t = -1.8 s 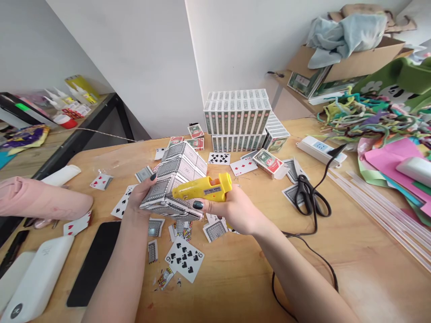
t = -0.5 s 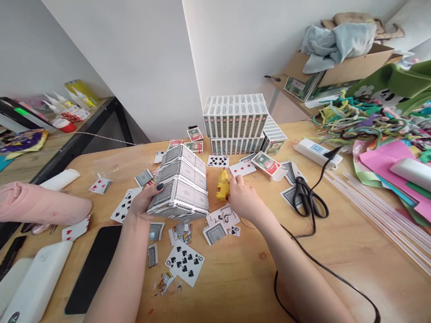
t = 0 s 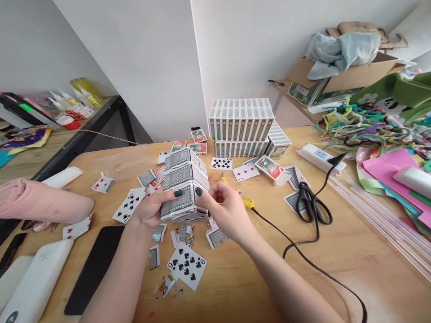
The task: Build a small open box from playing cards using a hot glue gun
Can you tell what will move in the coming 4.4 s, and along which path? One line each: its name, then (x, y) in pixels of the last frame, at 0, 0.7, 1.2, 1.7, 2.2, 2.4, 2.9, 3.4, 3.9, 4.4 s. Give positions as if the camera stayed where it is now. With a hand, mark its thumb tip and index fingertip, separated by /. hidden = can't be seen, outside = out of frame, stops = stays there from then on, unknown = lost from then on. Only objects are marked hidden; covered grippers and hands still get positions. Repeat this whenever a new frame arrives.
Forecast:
playing card box: (184, 186) (182, 183) (181, 183) (182, 183) (171, 192) (174, 199) (179, 198) (140, 207) (166, 203) (164, 197)
yellow hot glue gun: (241, 199) (241, 199) (241, 199) (241, 199) (241, 199) (241, 199) (241, 199) (241, 199) (230, 193) (226, 198)
left hand: (181, 195)/(187, 187) (184, 189)/(193, 181) (187, 190)/(196, 183) (189, 188)/(195, 186) (187, 201)/(183, 210) (168, 201)/(179, 194) (188, 229)/(190, 235) (117, 183)/(134, 184) (125, 174)/(135, 171) (125, 171)/(138, 170)
right hand: (200, 193)/(210, 200) (195, 190)/(207, 193) (197, 184)/(202, 185) (201, 185)/(205, 185) (202, 206)/(195, 210) (206, 211)/(198, 209) (238, 197)/(235, 199) (240, 191)/(241, 193) (239, 196)/(234, 190) (236, 200)/(234, 191)

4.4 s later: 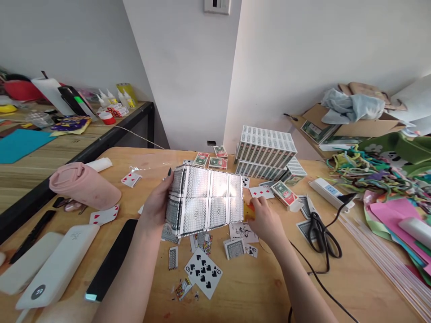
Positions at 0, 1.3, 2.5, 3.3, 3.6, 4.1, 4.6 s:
yellow hot glue gun: (249, 212) (247, 196) (243, 205) (253, 189) (252, 190) (244, 191) (244, 190)
left hand: (177, 171)/(189, 173) (192, 180)/(198, 182) (190, 177)/(198, 176) (191, 190)/(191, 186) (195, 191)/(197, 182) (204, 196)/(206, 182) (205, 196)/(205, 190)
right hand: (254, 216)/(251, 207) (244, 203)/(239, 219) (237, 213)/(243, 234) (248, 192)/(239, 202) (246, 193)/(236, 200) (235, 198)/(221, 194) (237, 198)/(224, 195)

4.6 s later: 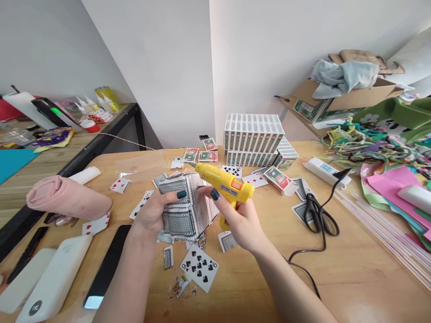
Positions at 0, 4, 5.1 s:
playing card box: (186, 206) (188, 194) (194, 193)
yellow hot glue gun: (225, 183) (246, 187) (252, 189)
left hand: (186, 194)/(187, 187) (174, 187)/(176, 183) (180, 197)/(185, 183)
right hand: (212, 193)/(202, 191) (250, 198)/(252, 198) (201, 205)/(197, 187)

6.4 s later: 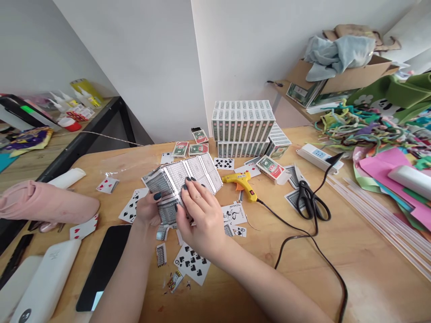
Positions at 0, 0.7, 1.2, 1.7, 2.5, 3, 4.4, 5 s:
playing card box: (182, 188) (181, 188) (177, 191) (179, 196) (182, 205) (188, 220) (186, 214) (186, 216)
right hand: (181, 207)/(177, 192) (182, 211)/(175, 190) (192, 195)/(186, 180) (211, 177)/(202, 168) (198, 196)/(190, 181) (191, 200)/(195, 208) (235, 186)/(243, 192) (242, 180)/(252, 178)

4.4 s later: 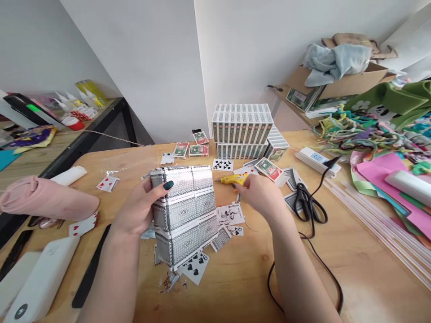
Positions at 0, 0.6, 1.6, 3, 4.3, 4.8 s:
playing card box: (185, 212) (184, 213) (185, 217) (189, 218) (180, 228) (182, 215)
yellow hot glue gun: (236, 180) (242, 176) (210, 189) (214, 180) (232, 165) (221, 175)
left hand: (176, 188)/(176, 174) (172, 188)/(175, 178) (163, 169)/(173, 172) (166, 171)/(175, 174) (172, 188)/(177, 180) (167, 178)/(171, 175)
right hand: (233, 186)/(241, 193) (241, 181)/(250, 179) (204, 205)/(204, 195) (205, 191)/(205, 183) (224, 168)/(227, 189) (214, 176)/(217, 201)

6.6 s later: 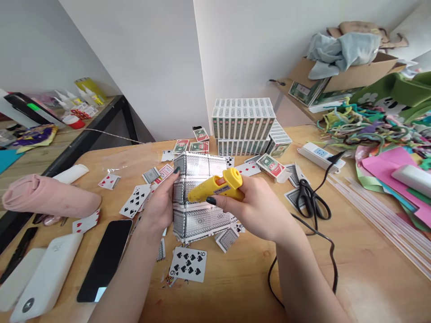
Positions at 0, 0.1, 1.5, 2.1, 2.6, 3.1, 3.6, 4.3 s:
playing card box: (202, 199) (202, 199) (201, 199) (201, 198) (200, 201) (192, 203) (194, 208) (197, 201)
yellow hot glue gun: (218, 186) (219, 186) hidden (220, 172) (234, 162) (245, 158) (245, 157) (256, 153)
left hand: (180, 172)/(188, 169) (181, 172)/(189, 169) (180, 172)/(188, 170) (180, 172)/(187, 169) (187, 187)/(192, 177) (191, 192)/(194, 180) (202, 201)/(199, 188) (194, 194)/(194, 186)

